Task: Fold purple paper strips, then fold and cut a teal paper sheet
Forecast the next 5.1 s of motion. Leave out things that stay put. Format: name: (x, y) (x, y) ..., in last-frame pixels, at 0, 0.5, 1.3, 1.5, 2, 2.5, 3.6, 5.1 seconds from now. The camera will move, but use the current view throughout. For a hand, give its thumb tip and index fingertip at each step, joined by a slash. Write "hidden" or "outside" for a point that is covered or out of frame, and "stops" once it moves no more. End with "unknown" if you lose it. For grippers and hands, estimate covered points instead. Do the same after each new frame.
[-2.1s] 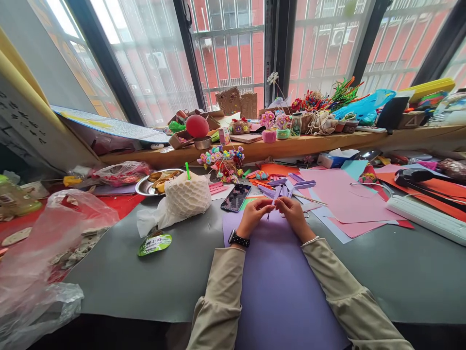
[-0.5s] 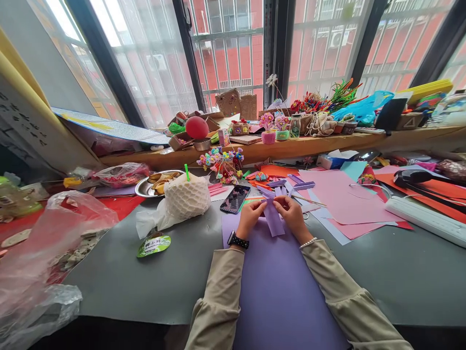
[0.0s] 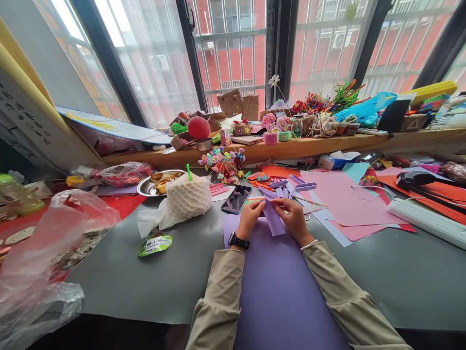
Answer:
left hand: (268, 203)/(268, 207) (267, 203)/(267, 206) (266, 203)/(267, 201) (266, 203)/(268, 202) (266, 203)/(267, 205) (265, 202)/(266, 203) (271, 208)/(263, 196) (273, 210)/(268, 198)

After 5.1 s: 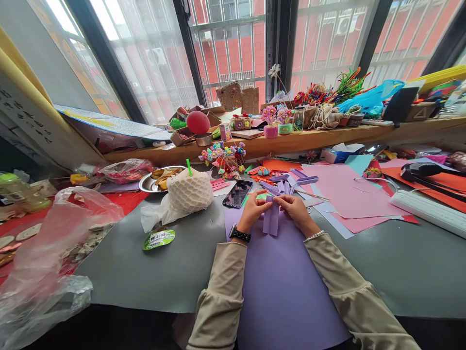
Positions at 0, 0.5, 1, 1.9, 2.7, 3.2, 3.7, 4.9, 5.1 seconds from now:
folded purple paper strip: (272, 218) (270, 219) (269, 218) (267, 216) (268, 216) (269, 218) (270, 202) (263, 189) (264, 186)
left hand: (274, 204)/(269, 193) (275, 203)/(269, 194) (276, 204)/(269, 194) (274, 201)/(266, 193) (273, 200)/(266, 193) (275, 203)/(268, 194) (270, 196)/(267, 192) (269, 198)/(259, 190) (265, 195)/(256, 189)
right hand: (275, 199)/(274, 202) (274, 199)/(275, 203) (275, 198)/(276, 203) (275, 198)/(275, 201) (274, 198)/(277, 204) (278, 193)/(278, 203) (283, 191)/(283, 196) (276, 197)/(278, 205) (273, 199)/(271, 208)

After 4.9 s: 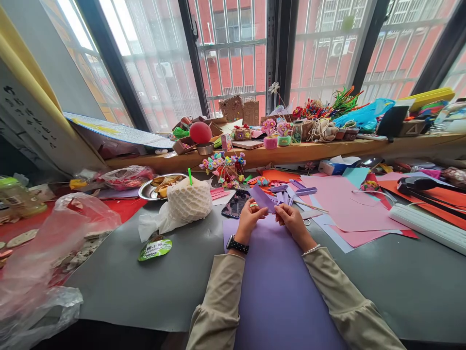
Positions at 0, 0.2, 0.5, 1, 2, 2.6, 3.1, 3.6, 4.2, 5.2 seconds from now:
right hand: (275, 208)/(277, 216) (272, 210)/(270, 219) (269, 214)/(267, 219) (271, 215)/(266, 212) (271, 213)/(270, 214) (272, 211)/(272, 213) (272, 210)/(273, 214) (273, 210)/(274, 212) (273, 210)/(274, 215) (271, 212)/(273, 217)

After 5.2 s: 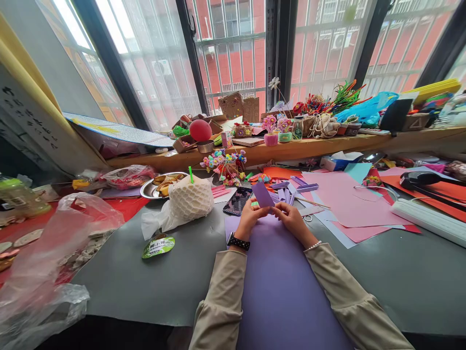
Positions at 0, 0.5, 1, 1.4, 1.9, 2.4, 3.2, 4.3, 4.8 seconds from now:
folded purple paper strip: (263, 196) (265, 197) (275, 207) (273, 217) (276, 217) (274, 219) (272, 220) (270, 223) (271, 226)
left hand: (271, 208)/(262, 199) (273, 209)/(263, 200) (279, 218)/(275, 208) (273, 209)/(272, 209) (272, 207)/(271, 211) stops
right hand: (273, 209)/(274, 213) (275, 206)/(276, 215) (278, 203)/(280, 204) (275, 206)/(277, 206) (278, 206)/(273, 203) (277, 206)/(273, 205) (276, 210)/(268, 205) (273, 212)/(267, 208) (274, 208)/(276, 217)

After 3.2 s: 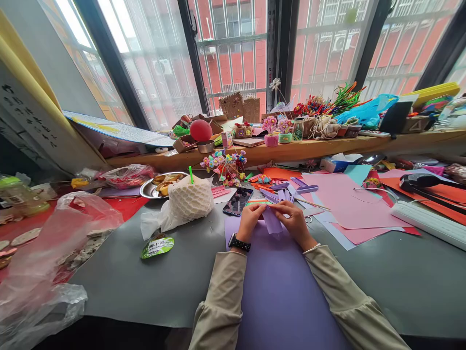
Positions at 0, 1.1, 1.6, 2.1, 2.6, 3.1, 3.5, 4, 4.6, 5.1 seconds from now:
folded purple paper strip: (272, 221) (270, 224) (270, 227) (265, 228) (268, 224) (267, 225) (269, 226) (268, 226) (267, 225) (266, 223)
left hand: (268, 205)/(269, 207) (267, 204)/(267, 209) (269, 206)/(269, 210) (270, 208)/(269, 208) (272, 210)/(266, 203) (272, 210)/(265, 202) (274, 212)/(267, 204) (275, 213)/(269, 204) (274, 212)/(266, 204) (272, 210)/(263, 204)
right hand: (276, 211)/(268, 206) (273, 213)/(267, 209) (274, 209)/(276, 218) (271, 211)/(272, 218) (274, 209)/(275, 214) stops

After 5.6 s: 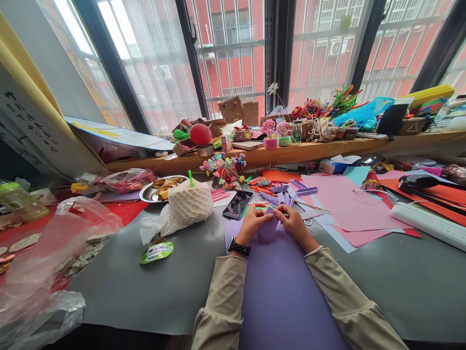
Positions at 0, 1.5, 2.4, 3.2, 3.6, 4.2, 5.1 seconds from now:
folded purple paper strip: (268, 227) (268, 201) (270, 201) (271, 202) (271, 200) (269, 200) (267, 201)
left hand: (274, 215)/(266, 207) (268, 209)/(256, 199) (265, 207)/(251, 198) (270, 211)/(259, 201) (272, 212)/(262, 202) stops
right hand: (274, 210)/(276, 215) (272, 215)/(273, 222) (271, 217)/(266, 214) (273, 211)/(273, 213) (274, 210)/(274, 212) (274, 210)/(275, 207) (275, 210)/(276, 215)

